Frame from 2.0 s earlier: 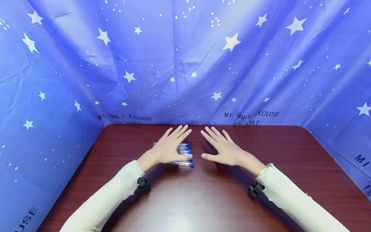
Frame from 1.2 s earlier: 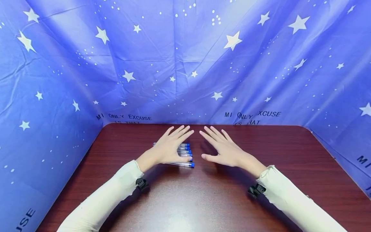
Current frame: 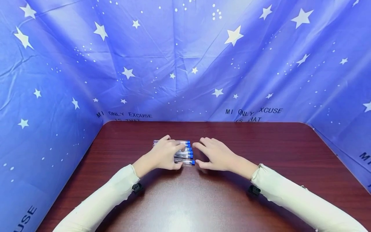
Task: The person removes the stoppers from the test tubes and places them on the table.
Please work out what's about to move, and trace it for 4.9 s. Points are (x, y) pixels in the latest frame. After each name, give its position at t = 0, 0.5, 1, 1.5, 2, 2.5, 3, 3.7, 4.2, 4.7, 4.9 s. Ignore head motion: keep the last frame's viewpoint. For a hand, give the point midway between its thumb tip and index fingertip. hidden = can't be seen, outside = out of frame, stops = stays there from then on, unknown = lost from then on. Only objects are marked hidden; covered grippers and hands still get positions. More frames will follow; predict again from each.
clear test tube: (175, 160) (175, 160) (175, 161) (175, 162) (175, 161) (175, 160) (178, 149) (184, 140) (184, 138) (181, 133) (181, 132)
blue stopper: (192, 162) (192, 162) (193, 163) (193, 163) (193, 163) (193, 161) (196, 150) (204, 140) (204, 140) (203, 135) (203, 134)
left hand: (187, 158) (183, 161) (183, 162) (183, 163) (183, 163) (183, 161) (186, 151) (195, 142) (196, 140) (195, 134) (195, 133)
right hand: (200, 154) (201, 161) (201, 163) (201, 165) (201, 164) (202, 163) (204, 152) (211, 141) (212, 141) (210, 136) (210, 135)

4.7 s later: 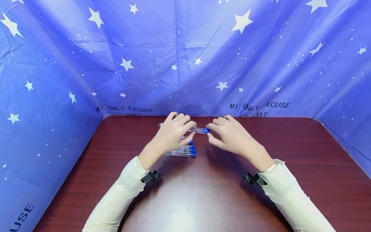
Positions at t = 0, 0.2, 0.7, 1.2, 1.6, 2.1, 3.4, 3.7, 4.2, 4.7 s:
clear test tube: (184, 128) (183, 128) (183, 124) (183, 124) (182, 124) (180, 124) (178, 126) (177, 126) (176, 127) (178, 125)
left hand: (198, 130) (198, 128) (200, 124) (200, 124) (198, 123) (197, 123) (192, 126) (191, 126) (189, 128) (191, 126)

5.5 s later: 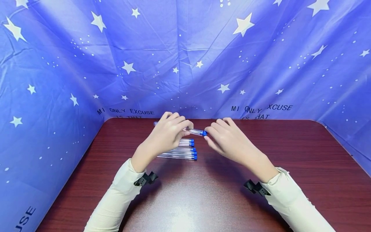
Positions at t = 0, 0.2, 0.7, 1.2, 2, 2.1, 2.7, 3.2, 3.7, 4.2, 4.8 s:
clear test tube: (180, 129) (180, 130) (180, 132) (182, 132) (184, 141) (184, 141) (181, 152) (182, 164) (182, 168) stops
blue stopper: (205, 133) (205, 133) (206, 134) (206, 132) (207, 140) (207, 140) (213, 139) (214, 144) (215, 147) (217, 150) (217, 151)
left hand: (195, 130) (196, 131) (196, 134) (197, 133) (198, 140) (197, 141) (196, 153) (198, 165) (199, 169) stops
right hand: (211, 134) (211, 134) (211, 135) (213, 133) (216, 139) (216, 139) (222, 141) (223, 146) (223, 147) (225, 151) (226, 152)

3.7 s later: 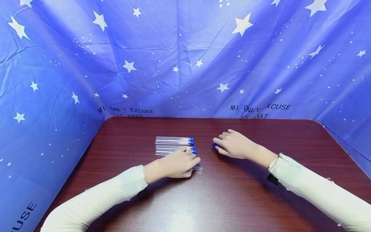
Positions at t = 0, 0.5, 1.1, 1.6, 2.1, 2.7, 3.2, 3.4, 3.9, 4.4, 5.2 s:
left hand: (198, 167) (198, 167) (198, 168) (197, 169) (196, 169) (194, 154) (184, 153) (184, 153) (183, 154) (183, 155) (184, 158)
right hand: (222, 146) (224, 149) (225, 150) (225, 150) (225, 150) (216, 148) (203, 153) (201, 155) stops

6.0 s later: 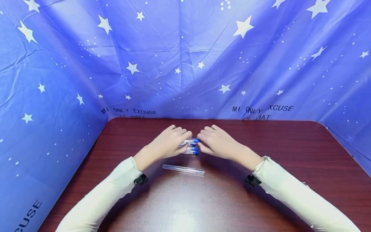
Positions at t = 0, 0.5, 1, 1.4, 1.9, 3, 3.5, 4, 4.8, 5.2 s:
clear test tube: (178, 142) (181, 130) (183, 125) (184, 126) (183, 128) (181, 130) (180, 132) (179, 132) (182, 127) (181, 128)
blue stopper: (197, 141) (204, 131) (206, 128) (207, 128) (206, 131) (204, 133) (203, 133) (202, 132) (205, 131) (206, 130)
left hand: (193, 141) (199, 131) (202, 127) (203, 128) (203, 130) (199, 131) (197, 132) (198, 132) (200, 131) (200, 130)
right hand: (205, 143) (214, 134) (214, 130) (213, 130) (213, 133) (212, 135) (211, 135) (210, 134) (211, 133) (212, 131)

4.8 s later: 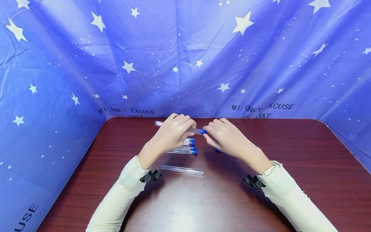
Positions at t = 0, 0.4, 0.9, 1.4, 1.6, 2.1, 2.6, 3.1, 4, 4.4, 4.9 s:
clear test tube: (180, 128) (179, 129) (179, 129) (180, 129) (180, 130) (177, 133) (179, 143) (179, 151) (177, 154) (177, 156) (177, 160)
blue stopper: (204, 131) (204, 130) (205, 130) (205, 130) (205, 129) (209, 125) (212, 132) (215, 136) (222, 144) (222, 145) (221, 147)
left hand: (198, 131) (199, 131) (199, 131) (199, 130) (199, 130) (196, 134) (198, 145) (198, 152) (197, 155) (196, 156) (196, 160)
right hand: (210, 134) (211, 131) (212, 132) (213, 132) (213, 131) (218, 127) (221, 134) (226, 138) (232, 144) stops

